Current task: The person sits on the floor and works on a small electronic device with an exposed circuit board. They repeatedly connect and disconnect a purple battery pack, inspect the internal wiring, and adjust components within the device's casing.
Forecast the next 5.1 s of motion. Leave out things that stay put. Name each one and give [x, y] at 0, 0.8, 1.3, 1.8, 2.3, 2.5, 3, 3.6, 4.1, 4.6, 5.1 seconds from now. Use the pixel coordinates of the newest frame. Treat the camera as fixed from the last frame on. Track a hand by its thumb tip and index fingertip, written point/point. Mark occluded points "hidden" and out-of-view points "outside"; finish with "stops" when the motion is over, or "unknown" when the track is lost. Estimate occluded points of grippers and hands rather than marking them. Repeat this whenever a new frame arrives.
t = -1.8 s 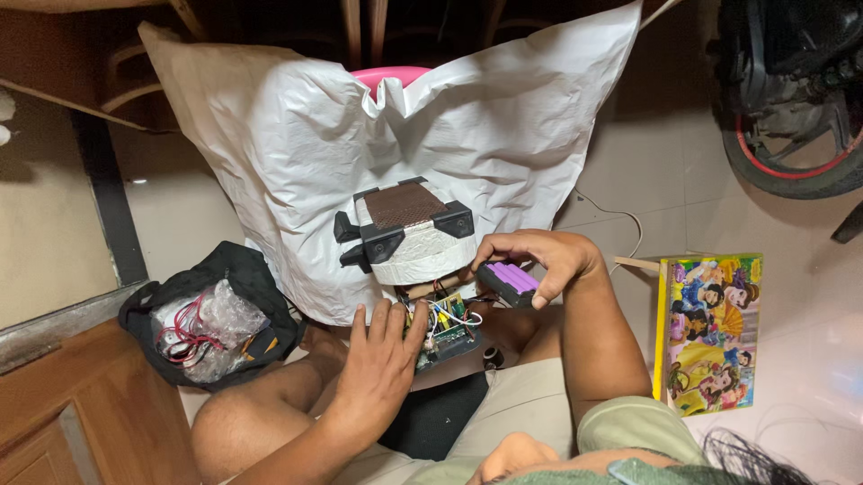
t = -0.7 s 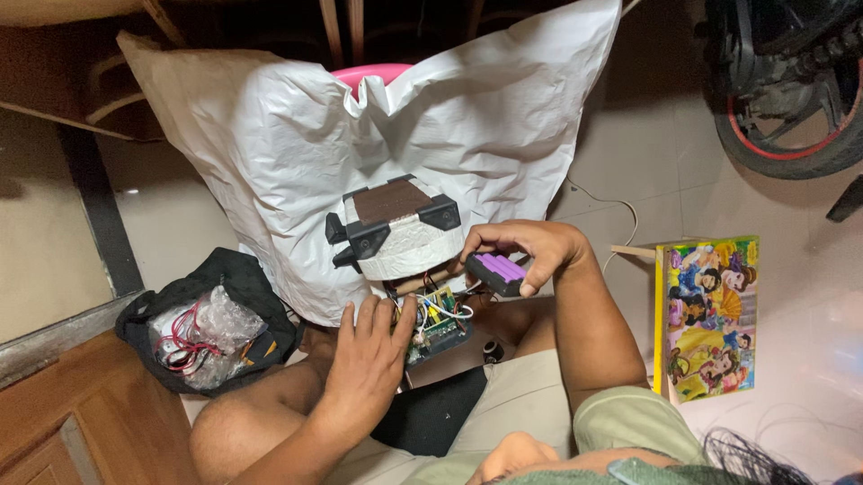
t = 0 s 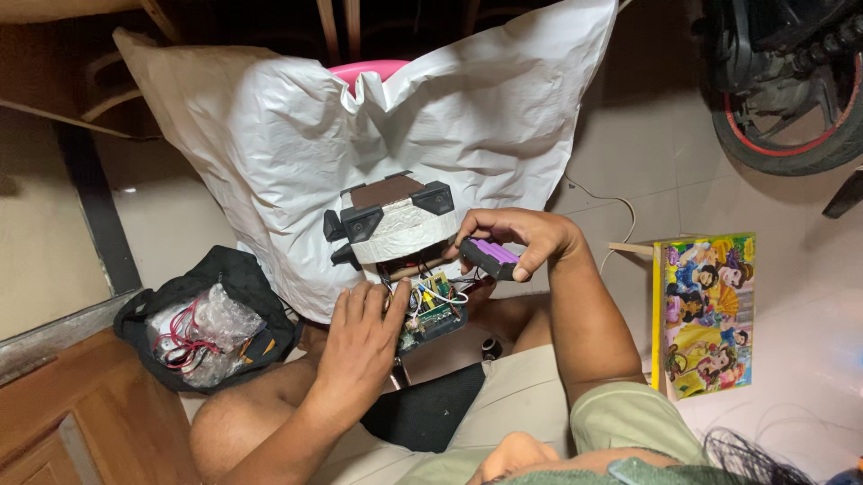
purple-cell battery pack in black holder: [489, 257] [489, 260] [488, 257] [489, 258] [487, 257] [486, 255] [483, 249] [482, 246] [483, 245] [479, 247] [475, 241]
left hand: [389, 332]/[401, 278] [388, 334]/[398, 280] [387, 335]/[399, 278] [384, 334]/[401, 279] [382, 334]/[400, 278] [381, 334]/[396, 275] [377, 328]/[393, 271] [375, 323]/[393, 268] [375, 333]/[394, 268] [378, 328]/[395, 266] [379, 335]/[393, 259]
right hand: [521, 282]/[458, 248] [517, 283]/[456, 250] [519, 281]/[455, 246] [521, 282]/[458, 248] [520, 281]/[457, 245] [519, 279]/[456, 242] [514, 271]/[453, 236] [511, 267]/[451, 232] [512, 267]/[453, 232] [508, 270]/[447, 236] [505, 265]/[446, 227]

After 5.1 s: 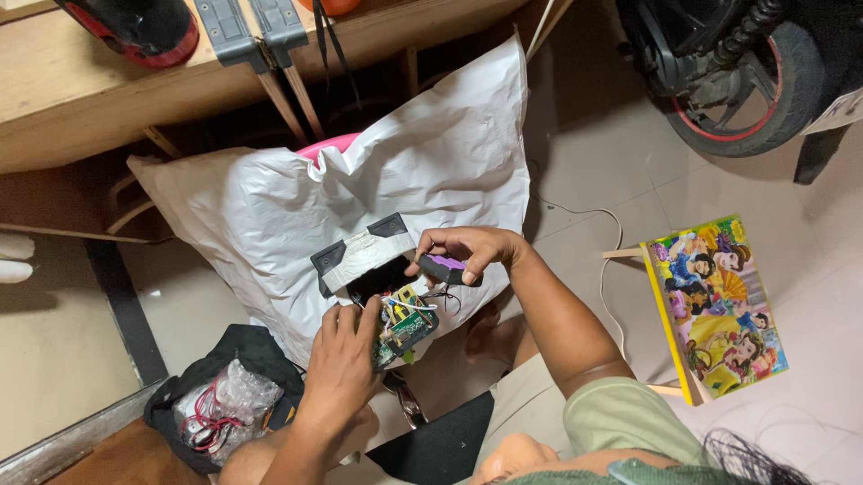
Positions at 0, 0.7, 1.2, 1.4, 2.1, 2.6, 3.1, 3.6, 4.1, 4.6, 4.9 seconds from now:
purple-cell battery pack in black holder: [444, 268] [440, 265] [444, 269] [442, 268] [459, 216] [456, 206] [452, 203] stops
right hand: [470, 283]/[419, 261] [465, 281]/[416, 255] [469, 285]/[419, 259] [468, 285]/[419, 258] [485, 189]/[431, 198] [480, 174]/[435, 196] [473, 179]/[432, 181] [475, 175]/[437, 180] stops

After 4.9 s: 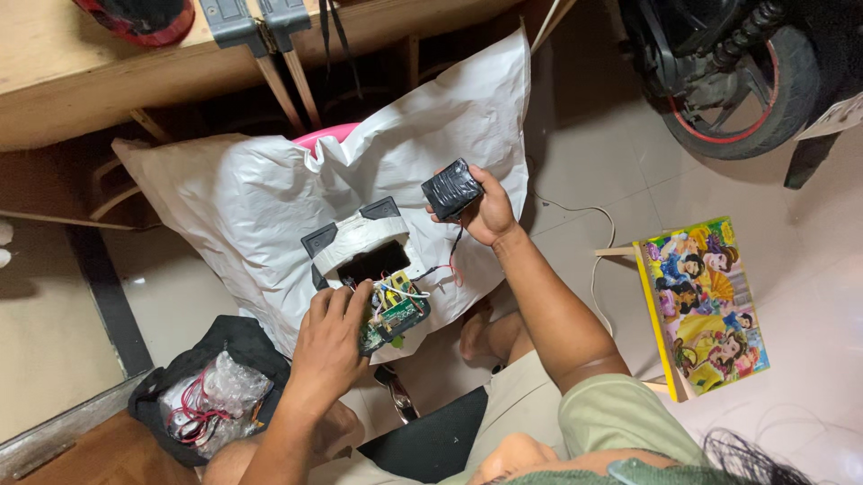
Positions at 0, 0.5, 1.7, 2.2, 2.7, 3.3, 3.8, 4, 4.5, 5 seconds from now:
purple-cell battery pack in black holder: [450, 189] [451, 190] [455, 180] [459, 181] [443, 206] [412, 243] [382, 260] [387, 258] [455, 173] [455, 170]
black control panel with circuit board: [392, 311] [391, 307] [386, 301] [386, 300] [395, 306] [392, 309] [391, 311] [391, 310] [391, 305] [384, 288]
left hand: [360, 348]/[366, 279] [361, 352]/[369, 272] [357, 345]/[361, 271] [357, 342]/[361, 270] [360, 345]/[367, 276] [361, 338]/[364, 276] [361, 338]/[361, 280] [359, 335]/[362, 280] [358, 338]/[364, 276] [358, 330]/[359, 258]
right hand: [474, 165]/[440, 173] [473, 166]/[439, 173] [474, 167]/[448, 158] [478, 164]/[446, 160] [475, 188]/[417, 199] [422, 257]/[412, 232] [406, 272]/[387, 250] [409, 269]/[398, 248] [476, 175]/[468, 155] [475, 169]/[466, 156]

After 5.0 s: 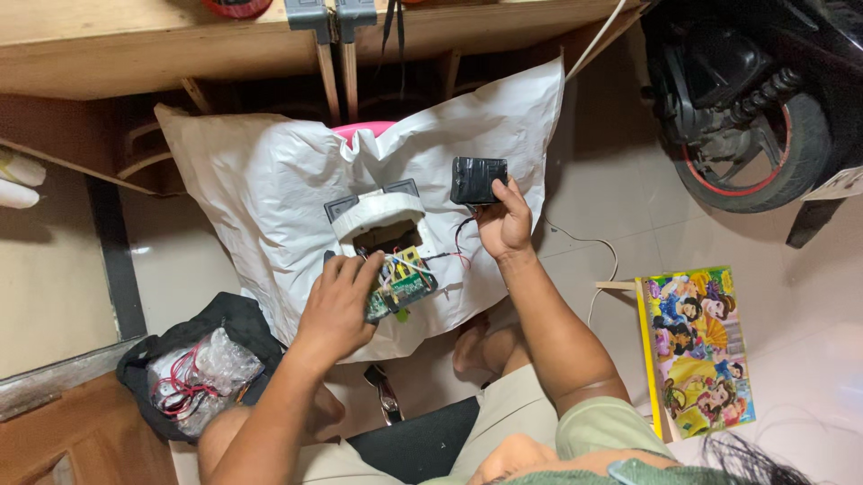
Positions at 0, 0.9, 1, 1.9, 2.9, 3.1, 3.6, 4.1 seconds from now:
purple-cell battery pack in black holder: [477, 181] [474, 173] [473, 174] [469, 178] [458, 182] [458, 179] [448, 221] [454, 241]
black control panel with circuit board: [398, 283] [377, 241] [377, 234] [381, 205] [365, 200] [363, 203] [367, 202] [384, 209]
left hand: [367, 321]/[378, 251] [362, 273]/[355, 223] [359, 263]/[354, 219] [358, 219]/[359, 224] [339, 210]/[334, 226] [329, 208]/[343, 213] [334, 217]/[352, 211] [361, 217]/[357, 227]
right hand: [497, 181]/[490, 168] [492, 177]/[489, 174] [493, 177]/[488, 174] [487, 179]/[482, 172] [475, 182]/[477, 161] [474, 182]/[472, 165] [468, 215]/[440, 197] [475, 235]/[428, 201]

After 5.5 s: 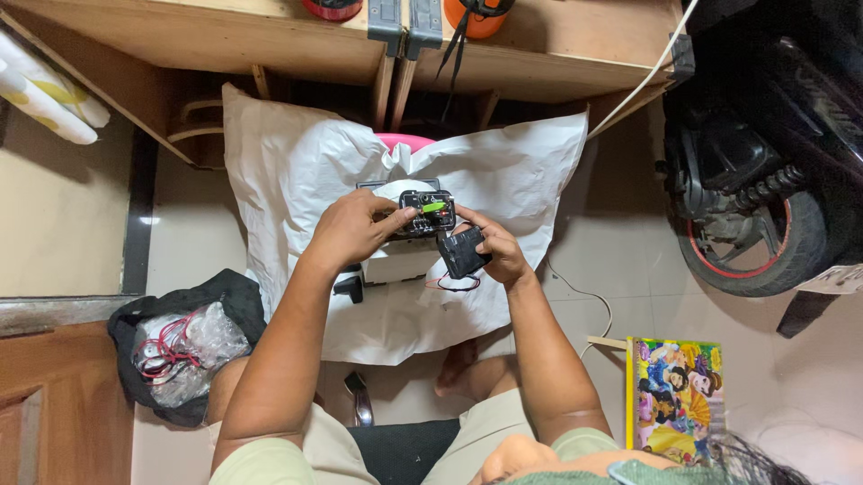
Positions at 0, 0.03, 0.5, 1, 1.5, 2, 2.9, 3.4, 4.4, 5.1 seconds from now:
purple-cell battery pack in black holder: [464, 251] [464, 250] [478, 238] [514, 216] [454, 237] [505, 219] [526, 206] [516, 201] [492, 210] [495, 213]
black control panel with circuit board: [423, 212] [423, 211] [421, 204] [420, 203] [420, 202] [419, 206] [406, 240] [404, 246] stops
left hand: [412, 213]/[395, 212] [411, 213]/[395, 212] [397, 198]/[395, 215] [396, 198]/[393, 221] [396, 195]/[396, 217] [396, 202]/[393, 222] [377, 249]/[383, 234] [374, 260]/[384, 234] [372, 271]/[383, 239] [366, 233]/[363, 210]
right hand: [484, 250]/[451, 207] [484, 250]/[451, 208] [496, 238]/[485, 211] [519, 232]/[520, 194] [453, 253]/[461, 230] [516, 231]/[512, 203] [529, 210]/[531, 194] [540, 202]/[526, 179] [467, 224]/[520, 191] [466, 226]/[528, 198]

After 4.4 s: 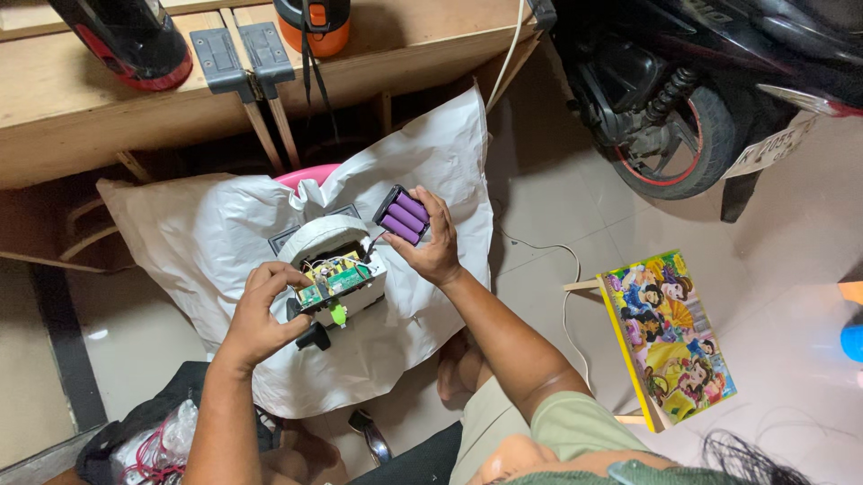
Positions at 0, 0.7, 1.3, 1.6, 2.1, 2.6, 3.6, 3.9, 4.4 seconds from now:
purple-cell battery pack in black holder: [403, 216] [407, 217] [405, 220] [405, 221] [399, 211] [424, 209] [397, 212] [395, 213] [402, 209]
left hand: [306, 320]/[305, 284] [282, 287]/[273, 262] [269, 261]/[264, 254] stops
right hand: [386, 237]/[422, 188] [387, 238]/[431, 192] [384, 241]/[430, 194] [385, 241]/[429, 193] [408, 224]/[414, 189] [450, 194]/[415, 201] [390, 239]/[413, 186] [385, 239]/[407, 191] [392, 233]/[410, 190]

